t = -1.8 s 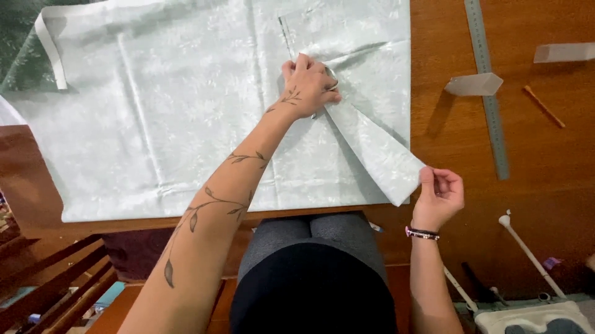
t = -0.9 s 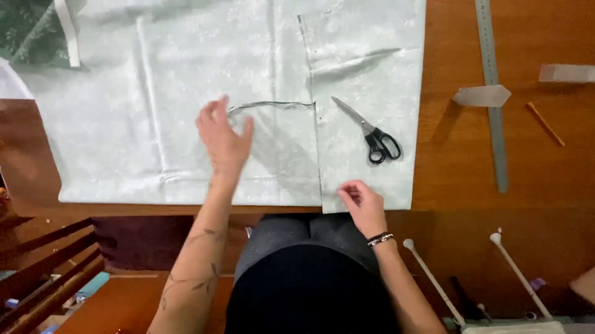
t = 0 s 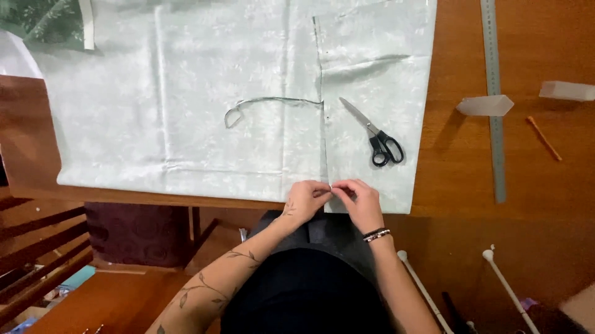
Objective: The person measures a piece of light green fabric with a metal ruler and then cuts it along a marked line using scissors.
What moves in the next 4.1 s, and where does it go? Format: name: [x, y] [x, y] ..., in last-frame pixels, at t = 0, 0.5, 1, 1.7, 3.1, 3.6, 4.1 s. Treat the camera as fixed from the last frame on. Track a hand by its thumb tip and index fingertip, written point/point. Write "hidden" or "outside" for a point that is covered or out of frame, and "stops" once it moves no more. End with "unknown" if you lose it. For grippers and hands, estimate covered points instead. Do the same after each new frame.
black-handled scissors: [376, 135] [371, 127] [383, 127] [398, 114] stops
folded light green fabric piece: [374, 109] [375, 96] [376, 86] [379, 78] [376, 87] [379, 84] [377, 83]
left hand: [333, 195]/[334, 189] [320, 124]/[314, 125] [334, 40]/[318, 44] [338, 71]/[325, 73] [332, 42]/[329, 50] [332, 37]/[326, 47] [335, 37]/[324, 48]
right hand: [333, 188]/[332, 186] [378, 125]/[376, 127] [393, 87]/[391, 92] [356, 89]/[359, 89] [339, 82]/[339, 77] [327, 87]/[329, 84] [328, 92]/[330, 90]

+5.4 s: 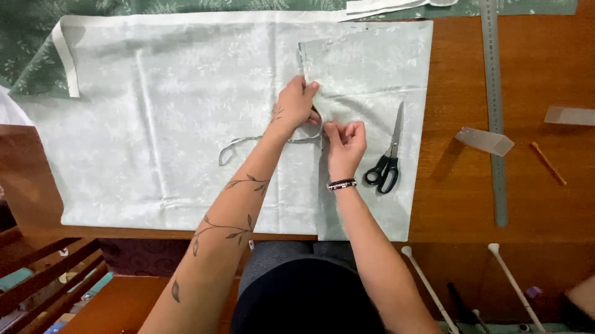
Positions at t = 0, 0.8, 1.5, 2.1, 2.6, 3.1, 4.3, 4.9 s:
black-handled scissors: [390, 156] [390, 156] [390, 156] [390, 156] [390, 156] [383, 160] [311, 180] [309, 161]
thin green fabric strip: [253, 138] [253, 138] [253, 138] [253, 138] [253, 138] [195, 181] [169, 188] [179, 189]
left hand: [316, 83]/[310, 91] [320, 72]/[308, 84] [322, 47]/[306, 33] [306, 43]/[305, 21] [311, 158]/[298, 135] [290, 156]/[289, 151] [282, 149]/[286, 159] [289, 169]/[291, 176]
right hand: [329, 122]/[347, 137] [332, 133]/[339, 136] [319, 152]/[321, 150] [320, 151]/[323, 151] [385, 174]/[400, 172] [373, 182]/[389, 180] [305, 199]/[310, 206] [297, 177]/[306, 189]

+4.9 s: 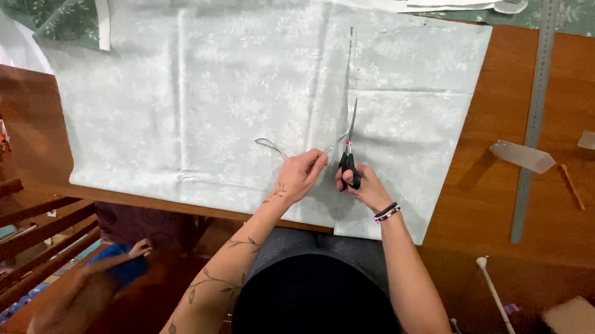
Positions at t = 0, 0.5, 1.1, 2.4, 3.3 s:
right hand: [334, 166]/[338, 180] [330, 170]/[337, 183] [331, 173]/[340, 188] [331, 168]/[338, 185] [354, 183]/[341, 180]

